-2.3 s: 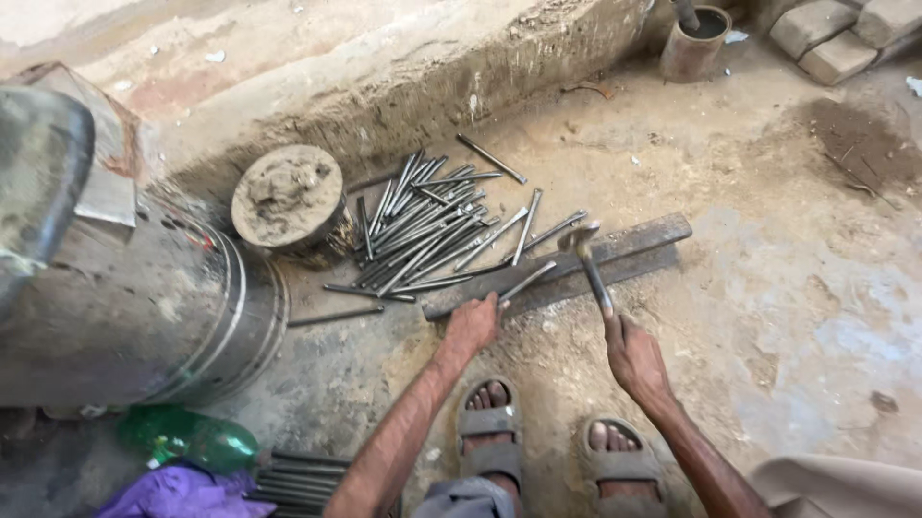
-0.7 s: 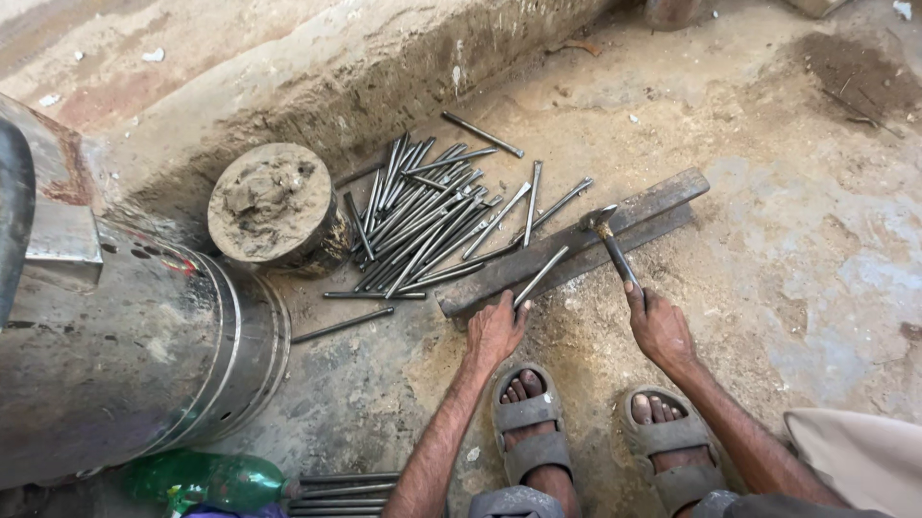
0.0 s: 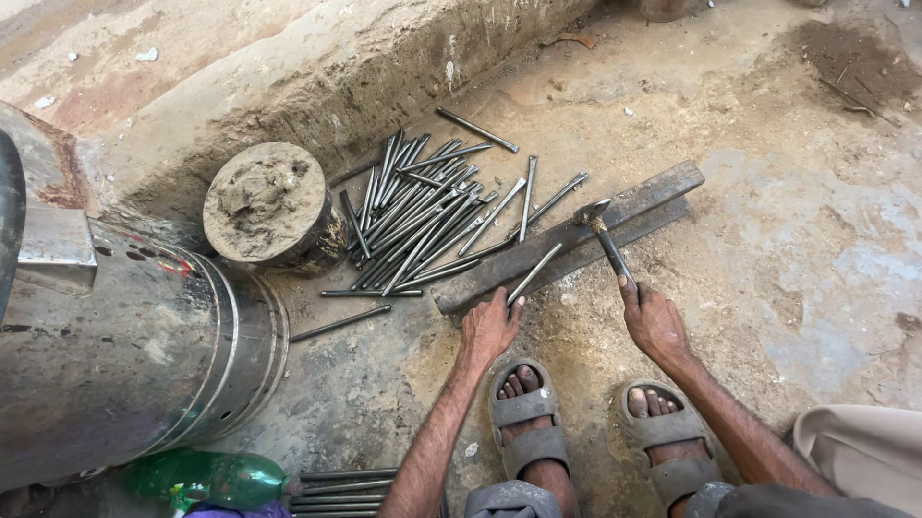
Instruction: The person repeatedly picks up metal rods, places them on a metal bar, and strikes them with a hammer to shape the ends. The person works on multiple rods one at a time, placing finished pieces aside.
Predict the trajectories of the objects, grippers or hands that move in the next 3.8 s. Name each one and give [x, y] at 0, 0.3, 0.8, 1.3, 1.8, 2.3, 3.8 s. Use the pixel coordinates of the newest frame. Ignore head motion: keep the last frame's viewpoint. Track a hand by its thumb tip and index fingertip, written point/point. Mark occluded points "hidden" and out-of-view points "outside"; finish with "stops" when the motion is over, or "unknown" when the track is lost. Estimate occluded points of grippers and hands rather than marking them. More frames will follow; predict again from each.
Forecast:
hammer with dark handle: [609, 248] [609, 246] [606, 247] [599, 263] [590, 257] [647, 173] [595, 259]
left hand: [520, 303]/[504, 303] [519, 302]/[504, 302] [523, 287]/[510, 288] [507, 286]/[498, 286] [503, 282]/[491, 284] [504, 281]/[491, 286] [511, 281]/[497, 277]
right hand: [625, 280]/[631, 304] [624, 280]/[629, 305] [622, 277]/[626, 301] [623, 294]/[632, 322] [616, 291]/[619, 314] [672, 259]/[652, 268] [614, 288]/[622, 299]

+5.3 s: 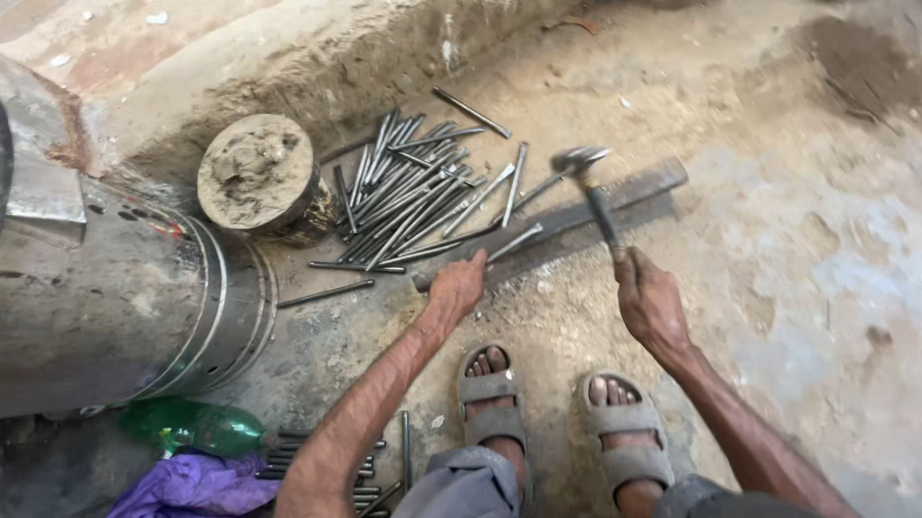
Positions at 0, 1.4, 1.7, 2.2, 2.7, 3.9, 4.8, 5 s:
hammer with dark handle: [598, 206] [589, 240] [589, 237] [570, 247] [579, 252] [577, 247] [578, 252] [595, 222]
steel rod: [513, 243] [503, 291] [513, 249] [511, 250] [513, 251] [509, 307] [524, 258] [527, 254]
left hand: [480, 266]/[479, 261] [493, 304]/[490, 303] [491, 275]/[481, 281] [478, 274]/[476, 271] [478, 275]/[478, 273] [504, 320]/[500, 319] [513, 272]/[504, 267] [510, 278]/[507, 275]
right hand: [622, 258]/[623, 274] [604, 270]/[610, 289] [604, 270]/[608, 291] [593, 278]/[599, 300] [602, 272]/[607, 286] [590, 275]/[596, 299] [602, 280]/[608, 304] [623, 271]/[617, 298]

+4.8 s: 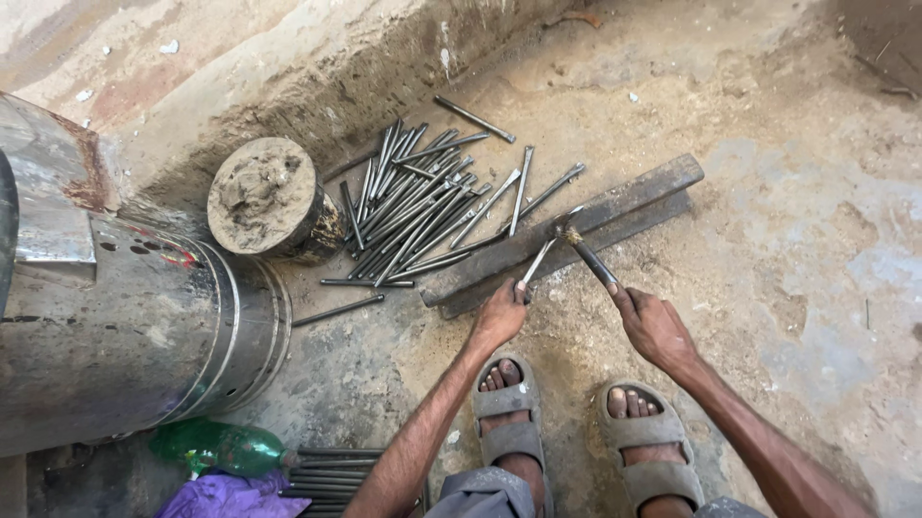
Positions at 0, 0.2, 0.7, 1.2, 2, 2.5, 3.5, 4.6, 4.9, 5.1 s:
hammer with dark handle: [589, 258] [604, 227] [609, 262] [610, 255] [631, 256] [589, 264] [608, 254] [612, 251] [618, 261] [614, 260]
steel rod: [534, 265] [537, 262] [535, 261] [523, 267] [531, 257] [529, 258] [414, 196] [440, 154] stops
steel rod: [401, 516] [401, 516] [401, 516] [401, 516] [401, 516] [401, 516] [401, 516] [401, 516] [398, 461] [443, 371]
left hand: [524, 281]/[515, 275] [520, 286]/[518, 283] [520, 285]/[515, 287] [516, 291]/[500, 277] [510, 292]/[503, 285] [512, 293]/[504, 283] [414, 230]/[371, 207] outside [359, 493]/[359, 471] [405, 401]/[404, 389]
right hand: [615, 286]/[624, 310] [636, 277]/[632, 304] [626, 302]/[629, 302] [630, 288]/[640, 308] [631, 284]/[624, 291] [614, 302]/[622, 310] [622, 282]/[629, 296] [622, 279]/[632, 296] [631, 289]/[636, 304] [630, 292]/[637, 303]

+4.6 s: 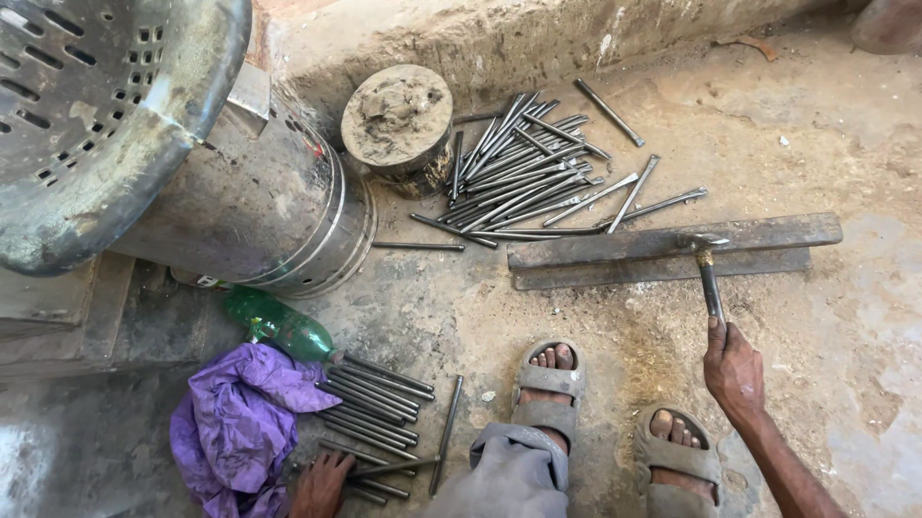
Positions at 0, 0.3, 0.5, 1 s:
steel rod: [392, 466] [426, 403] [500, 338] [573, 297]
left hand: [342, 477]/[359, 447] [389, 415]/[394, 396] [463, 349]/[464, 339] [528, 310]/[530, 307]
right hand: [713, 314]/[713, 336] [715, 328]/[712, 345] [714, 331]/[713, 345] [710, 337]/[708, 351]

